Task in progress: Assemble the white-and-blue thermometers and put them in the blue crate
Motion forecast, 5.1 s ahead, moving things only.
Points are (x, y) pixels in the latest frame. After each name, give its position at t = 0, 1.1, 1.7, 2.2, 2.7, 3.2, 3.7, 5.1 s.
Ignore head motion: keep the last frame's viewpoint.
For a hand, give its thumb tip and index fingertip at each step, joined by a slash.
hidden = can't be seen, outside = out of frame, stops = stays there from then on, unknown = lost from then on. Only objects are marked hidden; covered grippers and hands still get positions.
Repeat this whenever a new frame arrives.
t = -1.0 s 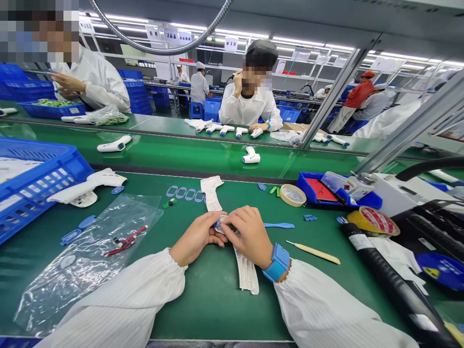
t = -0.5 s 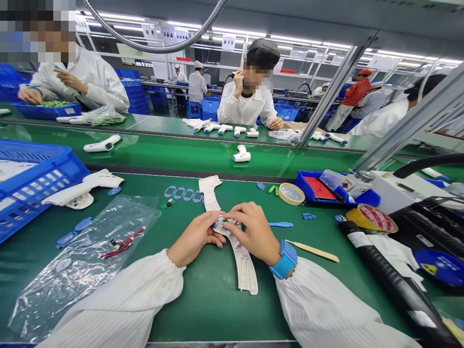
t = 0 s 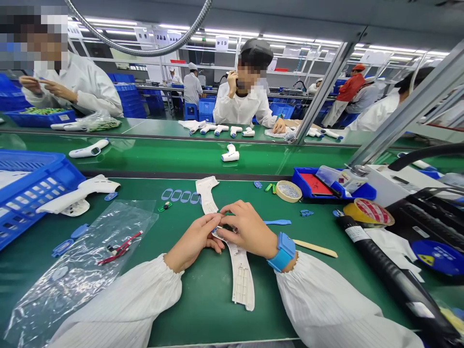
white thermometer body with electronics: (239, 263) (231, 235) (236, 238) (234, 234) (234, 236) (230, 241) (233, 250) (226, 233)
left hand: (224, 216)/(228, 217) (227, 220)/(221, 215) (226, 219)/(233, 213) (225, 214)/(226, 208) (225, 213)/(228, 211) (230, 219)/(233, 221) (235, 231)/(240, 229) (230, 240)/(238, 219)

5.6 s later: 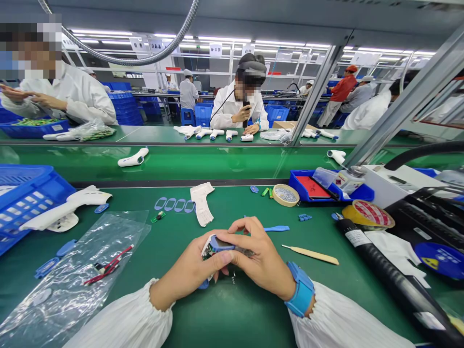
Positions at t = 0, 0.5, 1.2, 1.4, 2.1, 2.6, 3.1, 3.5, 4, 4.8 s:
white thermometer body with electronics: (218, 251) (223, 253) (220, 236) (221, 237) (220, 234) (222, 237) (224, 240) (220, 241) (216, 229) (217, 230)
left hand: (235, 250)/(235, 237) (232, 237)/(233, 244) (221, 229)/(219, 229) (221, 230)/(219, 225) (220, 230)/(217, 221) (223, 235)/(218, 224) (223, 235)/(221, 226) (222, 234)/(219, 227) (216, 225)/(211, 217) (219, 227)/(213, 218)
right hand: (224, 247)/(216, 235) (227, 245)/(221, 222) (234, 234)/(233, 233) (239, 227)/(238, 227) (241, 225)/(237, 227) (240, 229)/(240, 231) (238, 231)/(232, 231) (232, 233)/(229, 236) (239, 224)/(237, 220) (234, 230)/(231, 230)

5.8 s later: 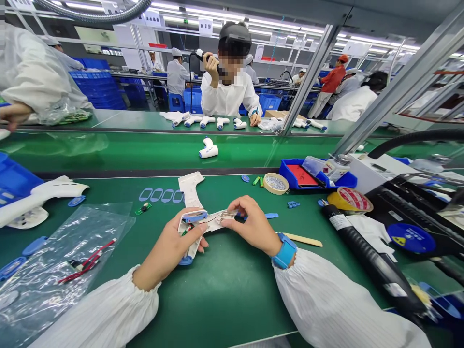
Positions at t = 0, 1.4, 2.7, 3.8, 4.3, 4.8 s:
white thermometer body with electronics: (209, 223) (204, 230) (203, 222) (200, 222) (197, 221) (199, 210)
blue trigger button: (237, 207) (237, 207) (212, 226) (206, 225) (203, 222) (199, 219)
left hand: (209, 222)/(204, 211) (205, 222)/(203, 213) (202, 215)/(202, 206) (209, 224)/(199, 209) (199, 234)/(193, 210) (192, 228)/(190, 200)
right hand: (222, 221)/(227, 213) (217, 239)/(212, 225) (213, 233)/(208, 221) (215, 230)/(208, 221) unknown

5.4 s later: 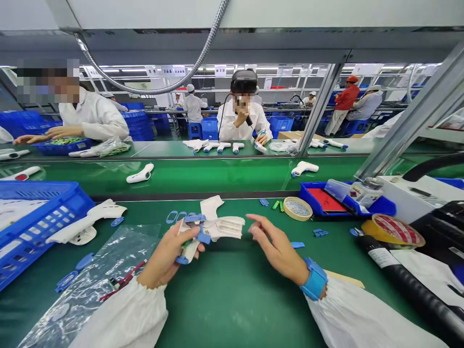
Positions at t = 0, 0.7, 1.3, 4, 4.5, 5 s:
white thermometer body with electronics: (209, 230) (195, 215) (211, 230) hidden hidden (223, 240)
white thermometer cover shell: (211, 207) (219, 222) (226, 254) hidden hidden (223, 247)
blue trigger button: (204, 238) (192, 224) (212, 235) hidden hidden hidden
left hand: (204, 227)/(202, 222) (175, 208)/(185, 207) (191, 215)/(208, 212) unknown
right hand: (254, 227)/(246, 217) (230, 237)/(223, 223) (262, 237)/(255, 243) unknown

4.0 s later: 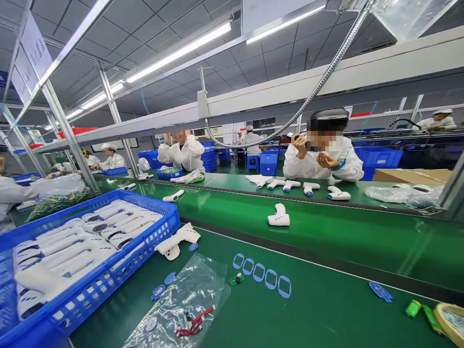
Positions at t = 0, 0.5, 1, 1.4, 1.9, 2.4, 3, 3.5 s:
white thermometer body with electronics: hidden hidden (333, 344) outside outside outside outside outside

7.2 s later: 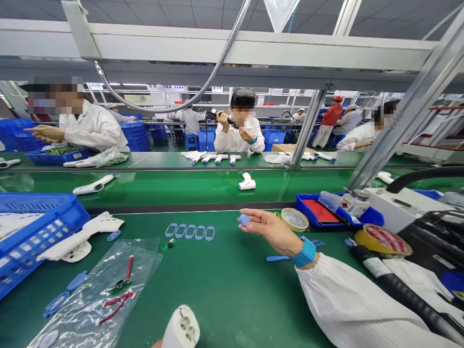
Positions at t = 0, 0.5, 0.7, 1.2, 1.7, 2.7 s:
white thermometer body with electronics: hidden (190, 282) (212, 252) (205, 236) (209, 243) (212, 253)
white thermometer cover shell: hidden (190, 282) (212, 252) (205, 239) (210, 246) (213, 254)
blue battery cap: (244, 219) (249, 250) (246, 244) (233, 219) (231, 227) (223, 239)
right hand: (243, 224)/(238, 210) (248, 241)/(246, 236) unknown

